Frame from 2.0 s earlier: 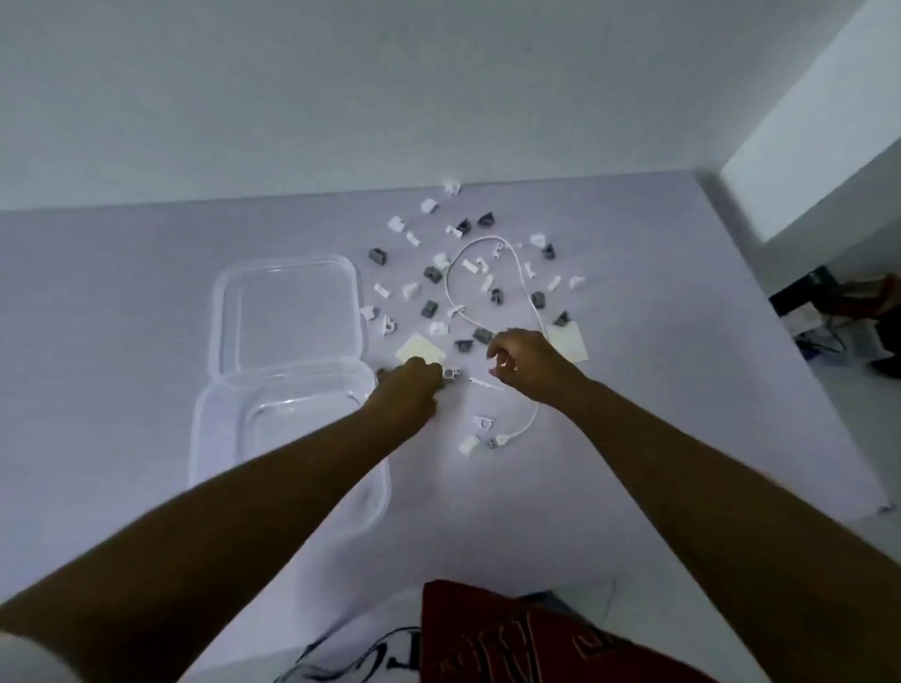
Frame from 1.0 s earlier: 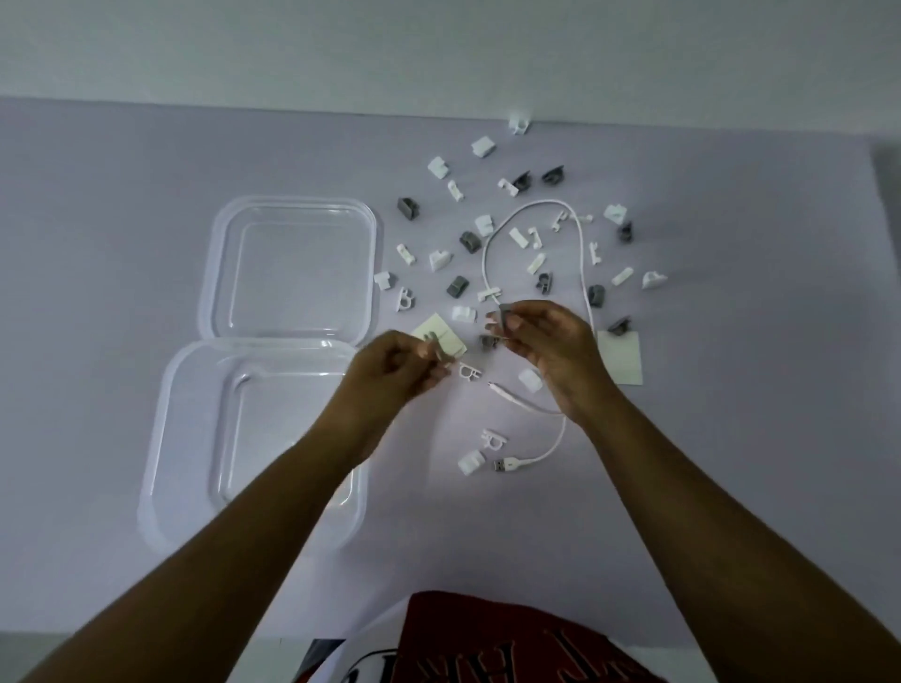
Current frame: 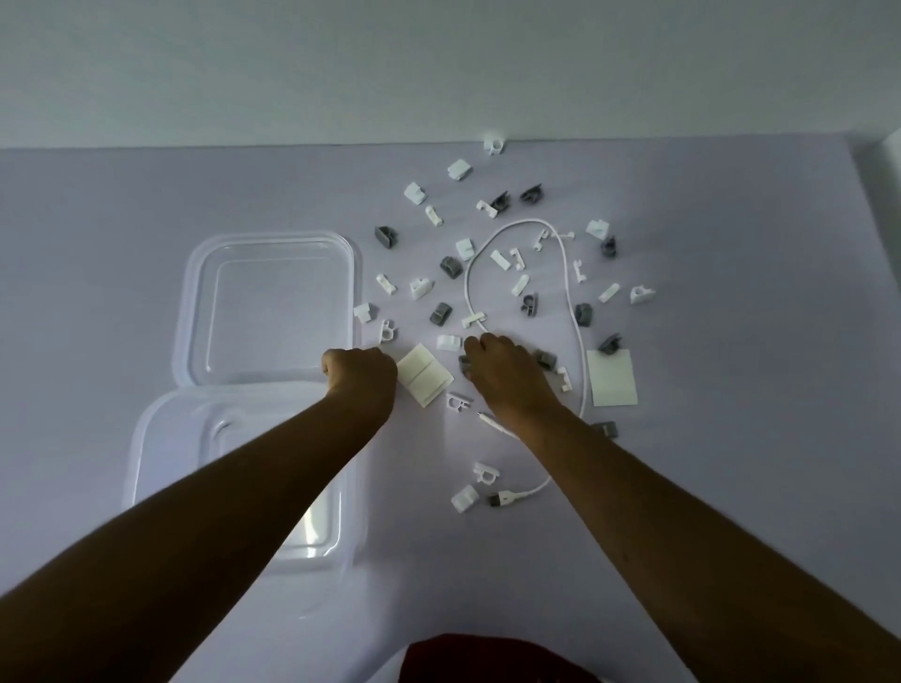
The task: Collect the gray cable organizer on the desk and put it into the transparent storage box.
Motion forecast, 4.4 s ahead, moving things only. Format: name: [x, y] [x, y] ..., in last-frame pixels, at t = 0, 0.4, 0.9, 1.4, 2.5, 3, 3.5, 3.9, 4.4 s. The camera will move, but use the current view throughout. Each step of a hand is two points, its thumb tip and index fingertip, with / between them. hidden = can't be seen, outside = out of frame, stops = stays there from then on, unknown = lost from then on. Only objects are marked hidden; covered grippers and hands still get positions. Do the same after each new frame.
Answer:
gray cable clip: [450, 266] [450, 266] [450, 266] [450, 266] [450, 266] [450, 266] [458, 271] [448, 260] [434, 246]
gray cable clip: [441, 314] [441, 314] [444, 301] [449, 285] hidden hidden hidden hidden hidden
gray cable clip: [504, 355] [504, 355] [504, 355] [504, 355] hidden [474, 314] hidden hidden hidden
gray cable clip: [545, 359] [545, 359] [545, 358] [568, 331] hidden hidden hidden hidden hidden
gray cable clip: [387, 351] [405, 304] hidden hidden hidden hidden hidden hidden hidden
gray cable clip: [466, 365] [535, 364] hidden hidden hidden hidden hidden hidden hidden
gray cable clip: [523, 369] [540, 380] hidden hidden hidden hidden hidden hidden hidden
left hand: [378, 383]/[373, 371] [402, 295]/[419, 298] [453, 296]/[426, 286] [445, 277]/[453, 301] [534, 348]/[514, 327] [475, 299]/[497, 302] [468, 251]/[440, 249] [466, 258]/[448, 236] [464, 233]/[455, 232]
right hand: [468, 362]/[471, 344] [539, 340]/[527, 350] [544, 351]/[560, 337] [572, 331]/[567, 344] [587, 300]/[604, 300] [602, 297]/[587, 310] [538, 291]/[549, 297] [530, 289]/[544, 275] [536, 298]/[536, 297]

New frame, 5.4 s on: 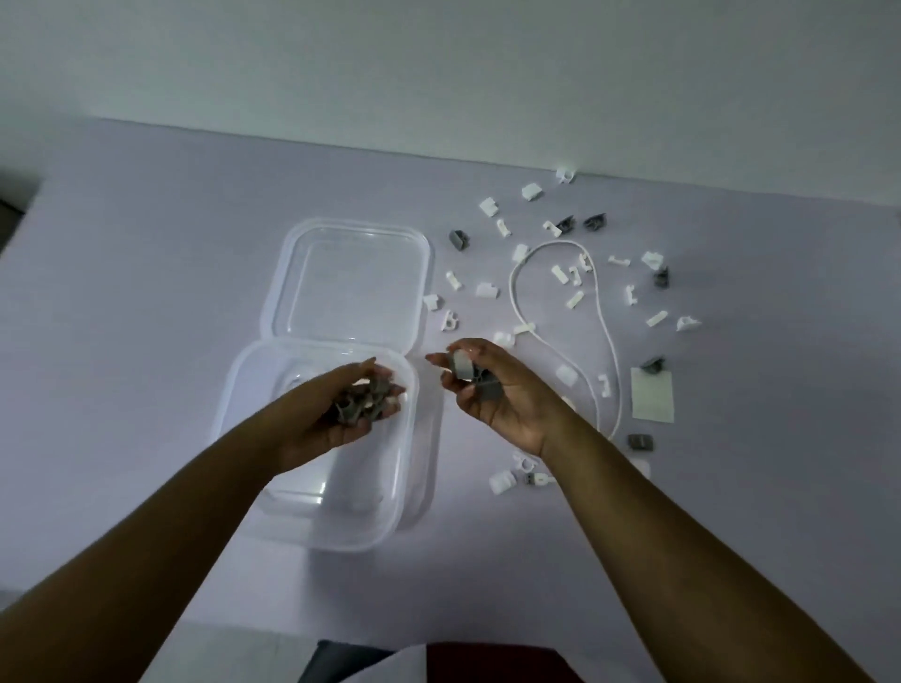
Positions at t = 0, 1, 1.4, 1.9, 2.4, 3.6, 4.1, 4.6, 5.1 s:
gray cable clip: [641, 442] [641, 442] [641, 442] [641, 442] hidden [659, 395] hidden hidden hidden
left hand: [376, 367]/[395, 378] [299, 503]/[332, 482] [300, 510]/[331, 488] [301, 502]/[336, 486] [346, 411]/[363, 406] [522, 330]/[529, 330] [475, 230]/[471, 220] [472, 233]/[471, 234] [501, 216]/[503, 213]
right hand: [463, 349]/[457, 349] [354, 519]/[343, 500] [369, 499]/[343, 498] [375, 478]/[359, 485] [536, 412]/[535, 401] [659, 397]/[671, 393] [673, 344]/[690, 364] [648, 341]/[659, 343] [676, 295]/[675, 298]

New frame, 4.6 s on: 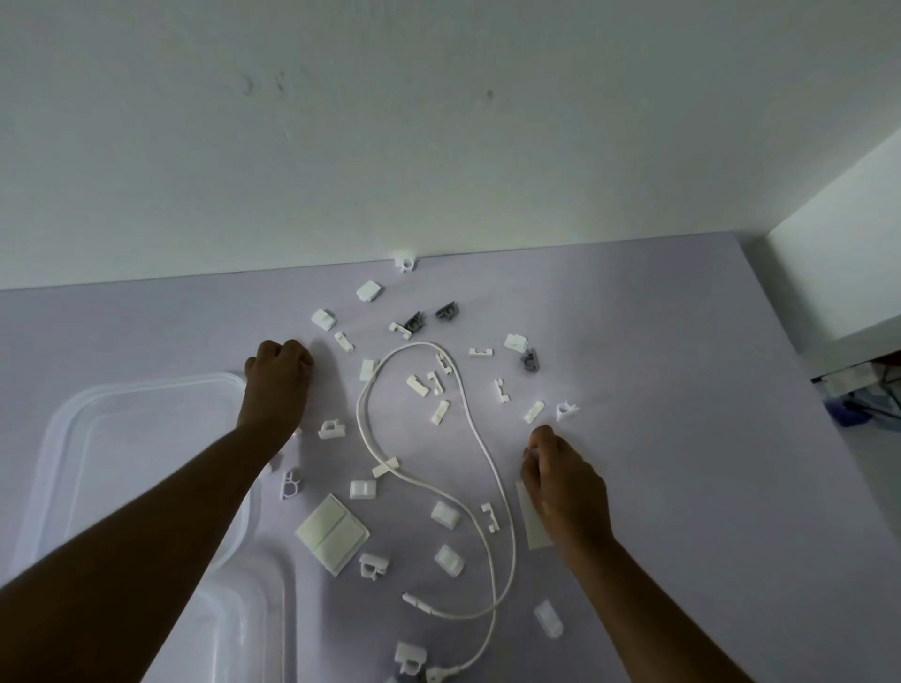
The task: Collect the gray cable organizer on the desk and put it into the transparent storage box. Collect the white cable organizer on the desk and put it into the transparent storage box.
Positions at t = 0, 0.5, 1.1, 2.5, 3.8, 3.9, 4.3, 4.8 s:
left hand: [296, 366]/[299, 363] [321, 344]/[324, 339] [425, 317]/[405, 300] [444, 290]/[444, 312] outside outside outside [274, 664]/[274, 643]
right hand: [524, 449]/[538, 446] [538, 395]/[536, 405] [523, 349]/[549, 346] [536, 355]/[504, 357] outside outside outside [477, 569]/[467, 567]

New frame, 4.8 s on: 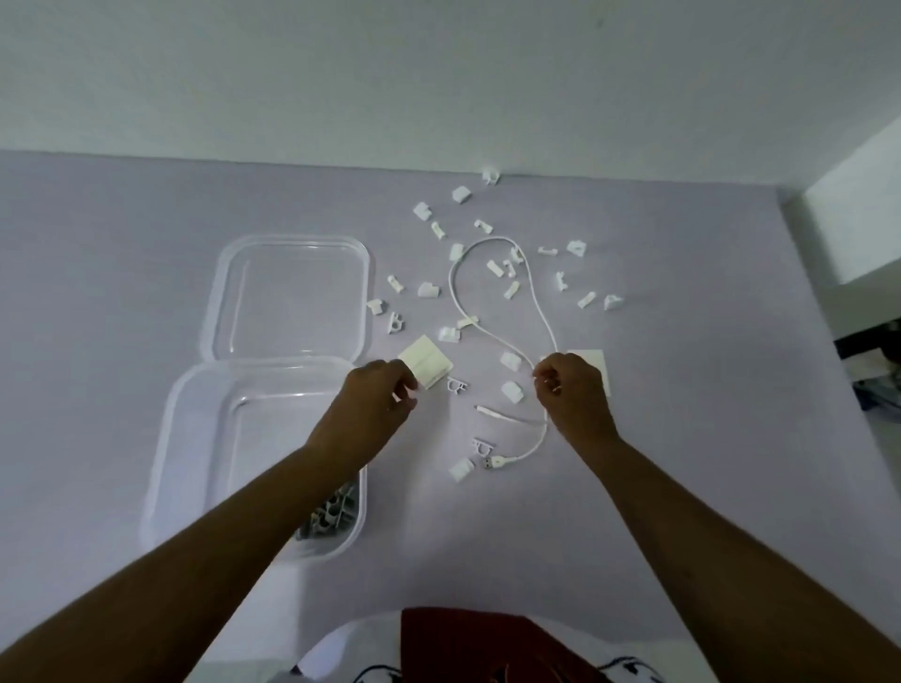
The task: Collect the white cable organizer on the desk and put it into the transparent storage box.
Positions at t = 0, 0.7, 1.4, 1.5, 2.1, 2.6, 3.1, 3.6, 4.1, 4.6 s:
white cable clip: [394, 323] [394, 323] [394, 323] [394, 323] [394, 323] [394, 323] [386, 312] [375, 299] [363, 284] hidden
white cable clip: [449, 334] [449, 334] [449, 334] [449, 334] [449, 334] [421, 319] [389, 302] hidden hidden hidden
white cable clip: [511, 360] [511, 360] [511, 360] [511, 360] [511, 360] [509, 357] [490, 322] hidden hidden hidden
white cable clip: [512, 391] [512, 391] [512, 391] [514, 391] [552, 376] hidden hidden hidden hidden hidden
white cable clip: [456, 384] [456, 384] [460, 387] [461, 387] [437, 333] hidden hidden hidden hidden hidden
left hand: [415, 397]/[414, 386] [474, 444]/[463, 441] [478, 377]/[454, 352] [478, 383]/[457, 354] [439, 305]/[449, 316] [471, 334]/[450, 315] [402, 275]/[400, 279] [406, 312]/[389, 290] [355, 274]/[367, 276] [275, 422]/[289, 420]
right hand: [548, 381]/[541, 379] [586, 424]/[581, 420] [506, 382]/[523, 367] [504, 386]/[519, 367] [539, 335]/[543, 345] [503, 353]/[514, 337] [474, 289]/[478, 295] [433, 296]/[432, 278] [432, 281]/[424, 282] [314, 426]/[303, 423]

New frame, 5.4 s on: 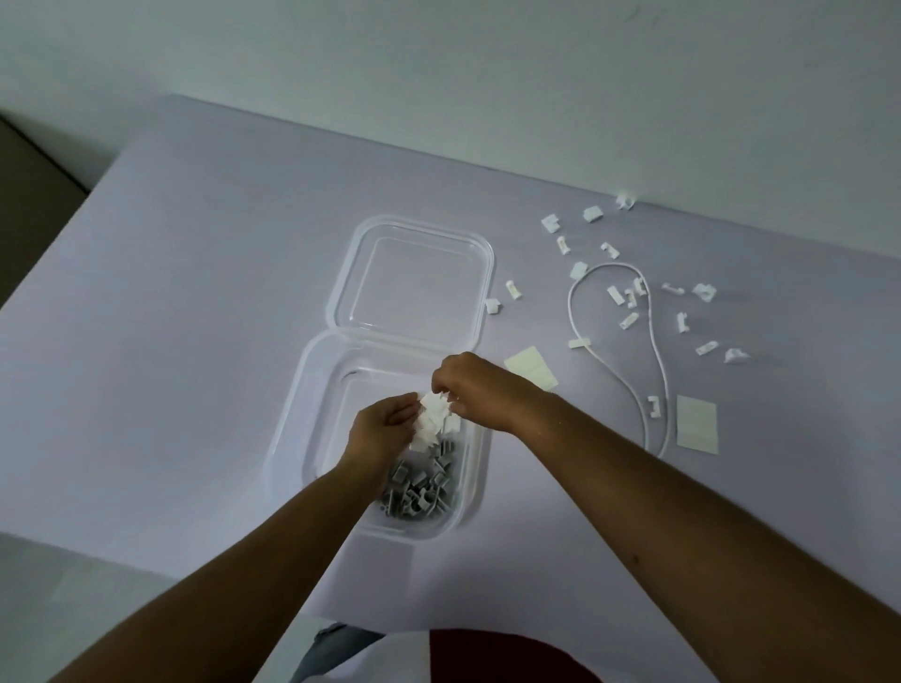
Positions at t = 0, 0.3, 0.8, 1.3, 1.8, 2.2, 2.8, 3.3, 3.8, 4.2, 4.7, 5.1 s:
white cable clip: [625, 201] [625, 201] [625, 201] [625, 201] [625, 201] [625, 201] [625, 201] [625, 201] [632, 206] [637, 196] [613, 250] hidden
white cable clip: [593, 214] [593, 214] [593, 214] [593, 214] [593, 214] [593, 214] [648, 237] [701, 260] hidden hidden hidden hidden
white cable clip: [704, 292] [704, 292] [704, 292] [704, 292] [704, 292] [704, 292] [704, 292] [705, 291] [706, 291] [731, 289] hidden hidden
white cable clip: [493, 306] [493, 306] [493, 306] [515, 266] [539, 223] hidden hidden hidden hidden hidden hidden hidden
left hand: [408, 428]/[412, 400] [415, 430]/[419, 406] [495, 313]/[501, 296] [485, 301]/[509, 283] [539, 208]/[539, 220] [554, 187]/[552, 199] [568, 227]/[557, 215] [617, 181]/[621, 199] [643, 208]/[631, 191] [657, 190]/[639, 203] [633, 228]/[633, 239] [599, 251]/[612, 267]
right hand: [455, 395]/[438, 384] [480, 360]/[473, 354] [573, 314]/[570, 313] [584, 256]/[595, 251] [587, 242]/[583, 245] [630, 198]/[625, 217] [594, 222]/[599, 220] [714, 226]/[712, 237] [718, 280]/[730, 286] [743, 267]/[740, 289] [802, 309]/[801, 322] [737, 358]/[750, 361]

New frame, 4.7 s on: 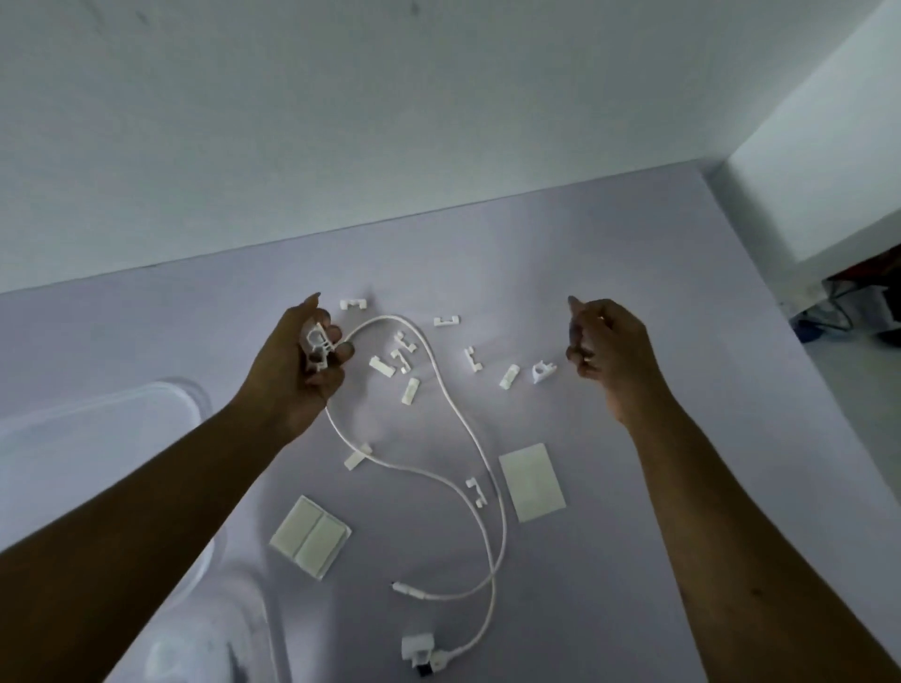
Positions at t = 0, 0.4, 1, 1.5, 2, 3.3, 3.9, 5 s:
white cable clip: [543, 372] [546, 378] [421, 519] hidden hidden hidden hidden hidden
left hand: [324, 306]/[321, 331] [272, 382]/[292, 406] [20, 658]/[59, 647] outside outside outside outside [272, 574]/[289, 558]
right hand: [567, 308]/[573, 323] [536, 380]/[551, 374] [403, 521]/[424, 529] outside [384, 658]/[395, 603] outside outside [494, 528]/[484, 523]

